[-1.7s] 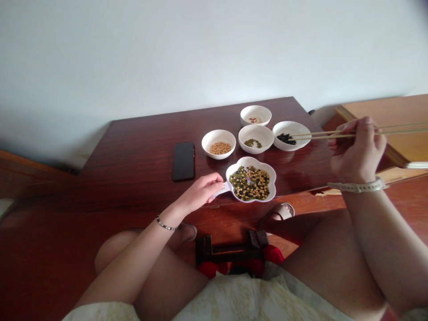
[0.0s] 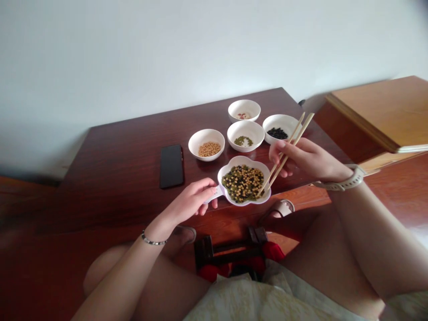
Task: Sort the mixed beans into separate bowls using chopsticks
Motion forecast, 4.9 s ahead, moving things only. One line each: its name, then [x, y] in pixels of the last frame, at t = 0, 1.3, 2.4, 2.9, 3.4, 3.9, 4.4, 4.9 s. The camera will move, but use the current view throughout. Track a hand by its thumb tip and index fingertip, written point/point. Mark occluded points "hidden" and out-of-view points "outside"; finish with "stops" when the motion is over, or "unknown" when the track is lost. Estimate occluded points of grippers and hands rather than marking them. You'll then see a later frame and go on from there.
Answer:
pair of wooden chopsticks: [286, 154] [280, 150] [277, 123] [277, 119] [281, 150] [277, 148] stops
right hand: [277, 138]/[276, 163] [270, 133]/[270, 157] [278, 94]/[265, 125] [274, 94]/[268, 121] [272, 133]/[272, 156] [268, 131]/[270, 154] stops

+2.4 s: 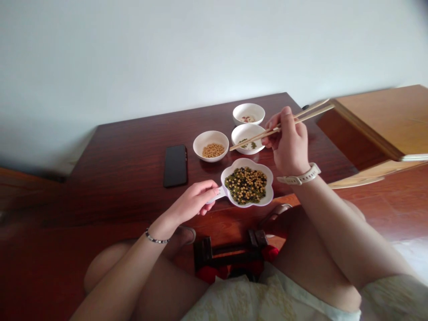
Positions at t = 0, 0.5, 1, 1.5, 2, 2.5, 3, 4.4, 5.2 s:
pair of wooden chopsticks: [282, 127] [281, 123] [285, 153] [281, 152] [281, 151] [281, 151] [283, 150] [284, 149] [276, 122]
right hand: [284, 99]/[269, 129] [280, 99]/[273, 124] [277, 137]/[276, 159] [273, 134]/[274, 157] [274, 134]/[274, 156] [274, 135]/[273, 156] [277, 133]/[275, 155] [274, 129]/[277, 151] [273, 99]/[264, 124]

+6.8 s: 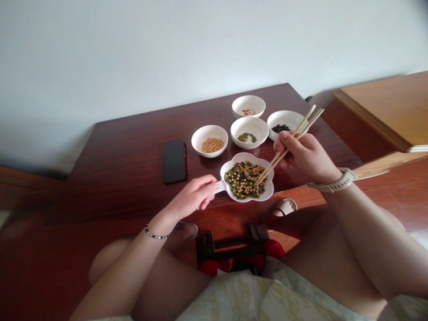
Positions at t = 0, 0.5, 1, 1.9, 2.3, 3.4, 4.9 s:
pair of wooden chopsticks: [288, 145] [290, 121] [267, 116] [280, 142] [279, 142] [276, 114] [285, 140]
right hand: [278, 130]/[280, 153] [290, 90]/[286, 121] [269, 91]/[256, 118] [271, 123]/[270, 147] [270, 123]/[271, 147] [277, 89]/[273, 113] [276, 124]/[274, 147]

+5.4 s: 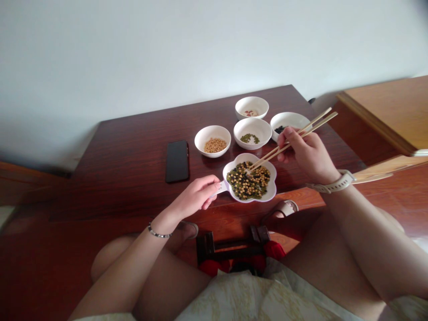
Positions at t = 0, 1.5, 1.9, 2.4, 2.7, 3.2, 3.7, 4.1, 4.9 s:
pair of wooden chopsticks: [291, 141] [295, 131] [272, 114] [289, 126] [278, 148] [268, 151] [276, 148] [274, 149] [316, 124]
right hand: [283, 122]/[279, 148] [289, 108]/[284, 135] [278, 85]/[262, 113] [288, 102]/[281, 130] [270, 132]/[268, 155] [260, 136]/[260, 158] [268, 132]/[268, 155] [264, 134]/[266, 155] [312, 98]/[307, 125]

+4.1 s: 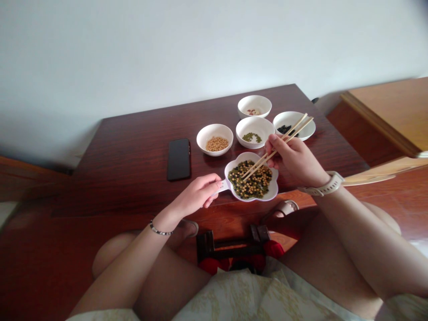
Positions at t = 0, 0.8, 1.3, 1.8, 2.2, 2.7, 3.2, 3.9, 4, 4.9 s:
pair of wooden chopsticks: [276, 148] [320, 123] [369, 112] [325, 137] [312, 144] [319, 143] [322, 142] [319, 142] [320, 142] [323, 141]
flower-shaped handled dish of mixed beans: [251, 177] [251, 177] [253, 176] [268, 171] [275, 169] stops
left hand: [229, 181]/[216, 194] [230, 182]/[217, 194] [232, 180]/[218, 191] [246, 176]/[233, 187] [252, 175]/[240, 184] stops
right hand: [267, 133]/[268, 154] [316, 98]/[310, 124] [379, 101]/[362, 109] [322, 112]/[309, 140] [310, 124]/[300, 147] [317, 123]/[305, 146] [317, 121]/[311, 145] [316, 123]/[307, 146] [315, 122]/[307, 146] [320, 119]/[310, 144]

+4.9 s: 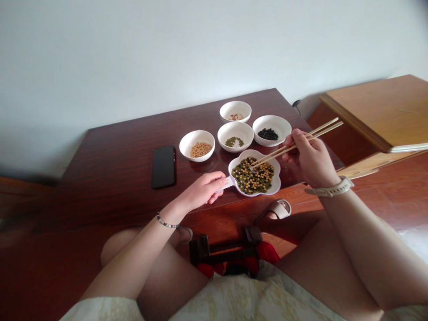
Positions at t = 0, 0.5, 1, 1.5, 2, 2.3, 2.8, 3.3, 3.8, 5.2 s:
pair of wooden chopsticks: [296, 144] [294, 144] [293, 144] [336, 126] [309, 133] [291, 139] [293, 138] stops
right hand: [291, 123]/[286, 146] [290, 125]/[286, 147] [287, 127]/[284, 149] [350, 108]/[331, 124] [303, 114]/[293, 139] [287, 124]/[278, 144] [291, 122]/[281, 143] [284, 122]/[284, 142] [287, 123]/[283, 143] [292, 120]/[281, 144]

